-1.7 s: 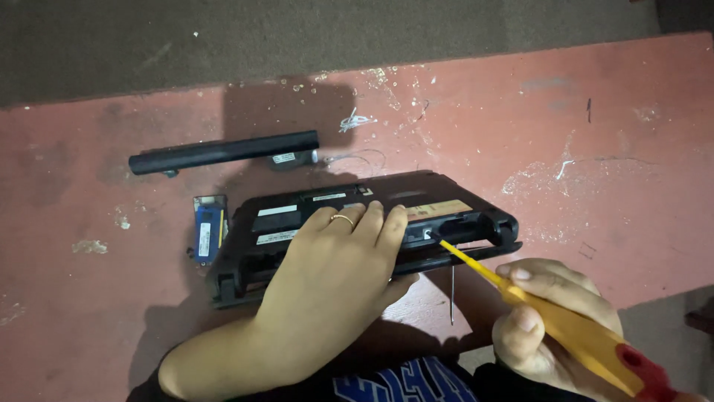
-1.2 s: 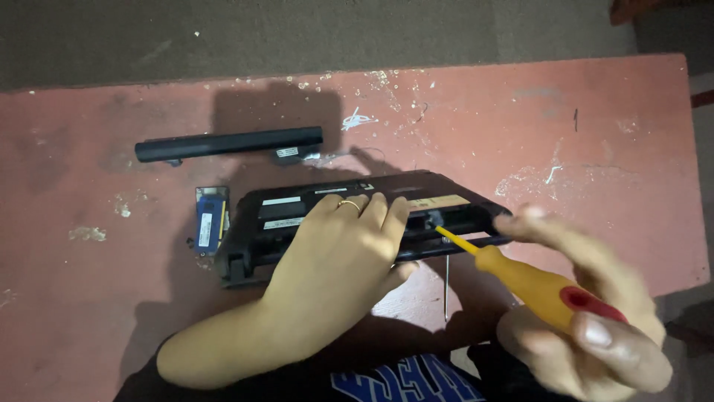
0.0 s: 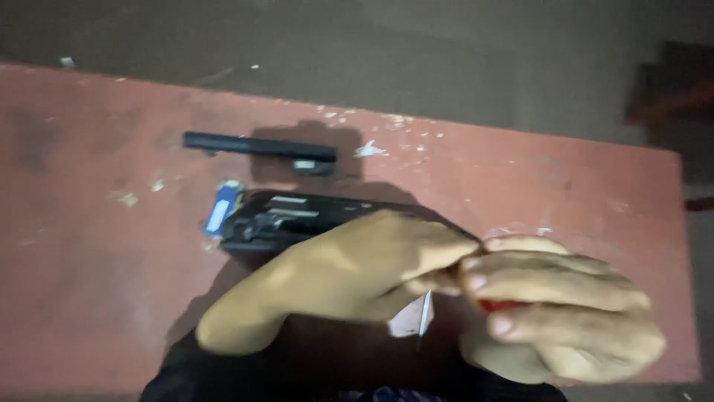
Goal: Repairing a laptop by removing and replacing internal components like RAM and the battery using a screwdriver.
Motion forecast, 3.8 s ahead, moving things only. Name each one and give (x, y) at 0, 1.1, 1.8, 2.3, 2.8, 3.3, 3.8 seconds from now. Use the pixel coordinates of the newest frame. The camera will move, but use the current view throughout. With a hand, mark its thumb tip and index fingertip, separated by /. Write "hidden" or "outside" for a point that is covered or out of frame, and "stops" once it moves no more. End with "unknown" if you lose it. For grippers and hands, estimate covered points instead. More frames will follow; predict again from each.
black laptop: (340, 221) (344, 209) (342, 214) (328, 229) (336, 218) (340, 207) (349, 214)
yellow screwdriver with red cap: (486, 299) (466, 278) (476, 271) (471, 272) (465, 270) (456, 276) (477, 331)
left hand: (448, 287)/(463, 274) (423, 262)/(463, 259) (454, 255)/(475, 247) (445, 286)/(461, 251) (423, 270)/(469, 250) (413, 280)/(466, 235) (442, 278)/(444, 272)
right hand: (508, 324)/(492, 319) (480, 313)/(457, 297) (531, 331)/(473, 253) (440, 286)/(478, 252) (470, 304)/(483, 282) (408, 290)/(474, 279) (475, 357)/(448, 319)

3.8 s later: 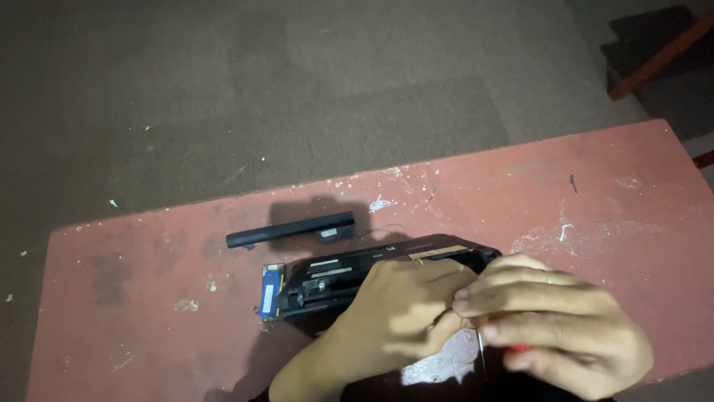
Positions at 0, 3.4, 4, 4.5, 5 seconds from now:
black laptop: (379, 271) (413, 281) stops
yellow screwdriver with red cap: (508, 341) (471, 214) (547, 311) (544, 330) (519, 334)
left hand: (469, 304)/(470, 298) (217, 302)/(217, 304) (350, 314)/(367, 307) (356, 314)/(372, 308) (365, 308)/(374, 319)
right hand: (513, 363)/(481, 337) (482, 188)/(475, 209) (542, 290)/(531, 298) (540, 312)/(518, 299) (496, 323)/(486, 299)

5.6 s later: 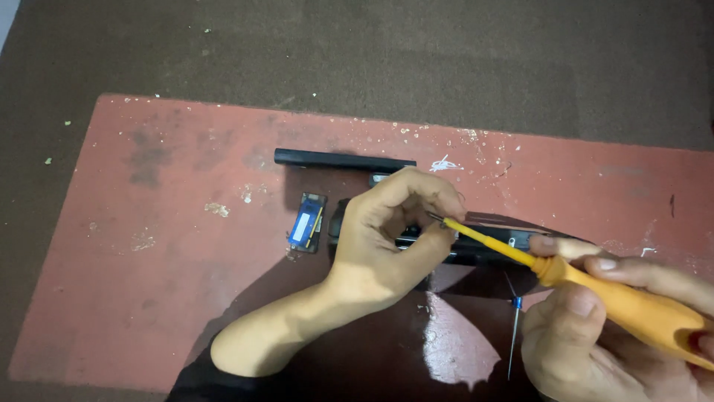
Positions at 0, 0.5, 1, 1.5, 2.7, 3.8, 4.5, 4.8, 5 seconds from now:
yellow screwdriver with red cap: (591, 290) (573, 224) (547, 206) (547, 202) (627, 237) (639, 292) (618, 310) (621, 315) (620, 315)
left hand: (446, 226)/(456, 217) (435, 226)/(456, 227) (436, 226)/(445, 236) (417, 238)/(400, 250) (448, 215)/(470, 205) (444, 219)/(459, 213) (423, 212)/(467, 214) (411, 208)/(469, 217) (418, 214)/(473, 221)
right hand: (585, 269)/(612, 284) (582, 220)/(660, 218) (559, 205)/(599, 181) (561, 194)/(601, 176) (635, 229)/outside (669, 289)/(674, 283) (630, 315)/(640, 293) (651, 317)/(651, 309) (641, 322)/(633, 310)

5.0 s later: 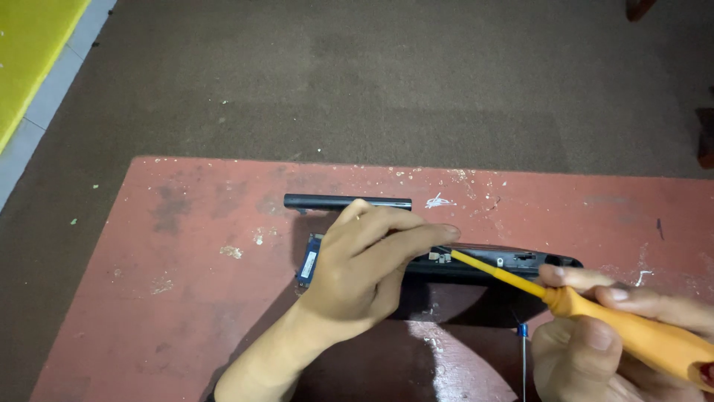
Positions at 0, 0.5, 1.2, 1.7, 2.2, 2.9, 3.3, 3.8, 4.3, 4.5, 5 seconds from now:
black laptop: (455, 283) (455, 283) (455, 283) (455, 283) (436, 252) (427, 242) (426, 240) (393, 221) (401, 211) (392, 208) hidden
yellow screwdriver with red cap: (591, 312) (591, 317) (595, 292) (575, 256) (513, 283) (454, 282) (459, 304) (389, 253) (384, 250) (373, 247) (373, 231)
left hand: (404, 231)/(450, 233) (416, 230)/(448, 231) (418, 247)/(446, 238) (428, 272)/(406, 183) (343, 264)/(358, 220) (348, 258)/(370, 232) (356, 262)/(374, 234) (313, 275)/(355, 209) (345, 230)/(374, 221) (348, 236)/(381, 201) (343, 210)/(361, 231)
right hand: (604, 312)/(605, 308) (600, 317)/(607, 313) (610, 292)/(685, 290) (585, 254)/(664, 246) (508, 272)/(512, 272) (450, 280)/(451, 265) (480, 317)/(451, 277) (369, 259)/(436, 259) (407, 317)/(421, 251) (399, 292)/(360, 240) (357, 234)/(394, 227)

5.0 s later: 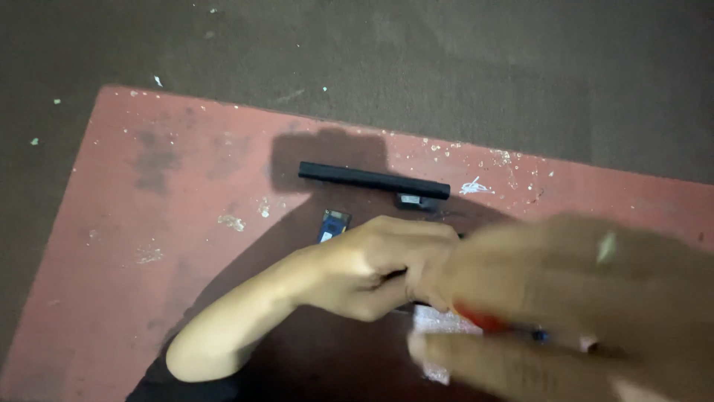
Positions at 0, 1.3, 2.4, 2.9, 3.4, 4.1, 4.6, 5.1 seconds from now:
black laptop: hidden (482, 253) (485, 272) (485, 273) (487, 260) (486, 273) stops
yellow screwdriver with red cap: (469, 314) hidden (513, 325) (433, 324) (453, 319) (463, 333) (654, 310) (665, 353)
left hand: (428, 276)/(436, 290) (437, 304)/(456, 290) (368, 314)/(394, 264) (362, 308)/(403, 261) (363, 307)/(398, 259) (366, 311)/(407, 247) (377, 313)/(406, 239) (405, 322)/(373, 234)

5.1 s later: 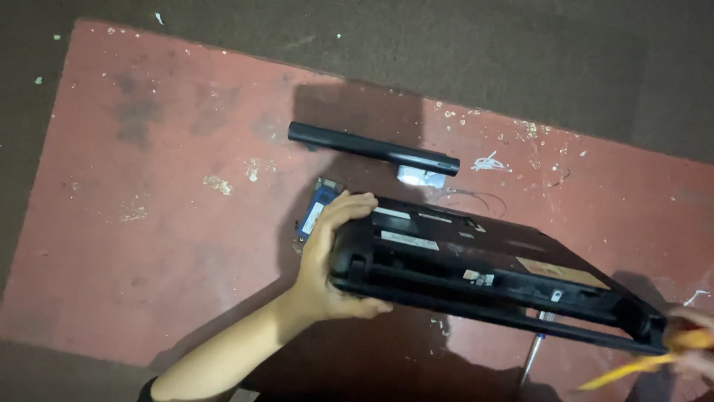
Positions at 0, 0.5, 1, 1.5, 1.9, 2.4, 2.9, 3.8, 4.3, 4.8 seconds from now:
black laptop: (489, 268) (475, 264) (472, 262) (471, 277) (474, 275) (570, 313) (659, 290) (425, 302) (432, 281) (434, 273)
yellow screwdriver with red cap: (675, 352) (573, 277) stops
left hand: (391, 311)/(366, 210) (387, 313)/(364, 219) (393, 311)/(370, 220) (381, 276)/(367, 229) (387, 267)/(372, 231) (392, 204)/(412, 193) (474, 299)/(485, 265) (324, 322)/(371, 292) (336, 295)/(327, 264) (311, 250)/(291, 226)
right hand: (657, 364)/(653, 311) (632, 289)/(628, 264) (536, 326)/(579, 256) (560, 304)/(567, 284) (536, 305)/(563, 276) outside/(583, 385) (590, 388)/outside (394, 385)/(392, 348) (397, 350)/(379, 324) (393, 342)/(387, 308)

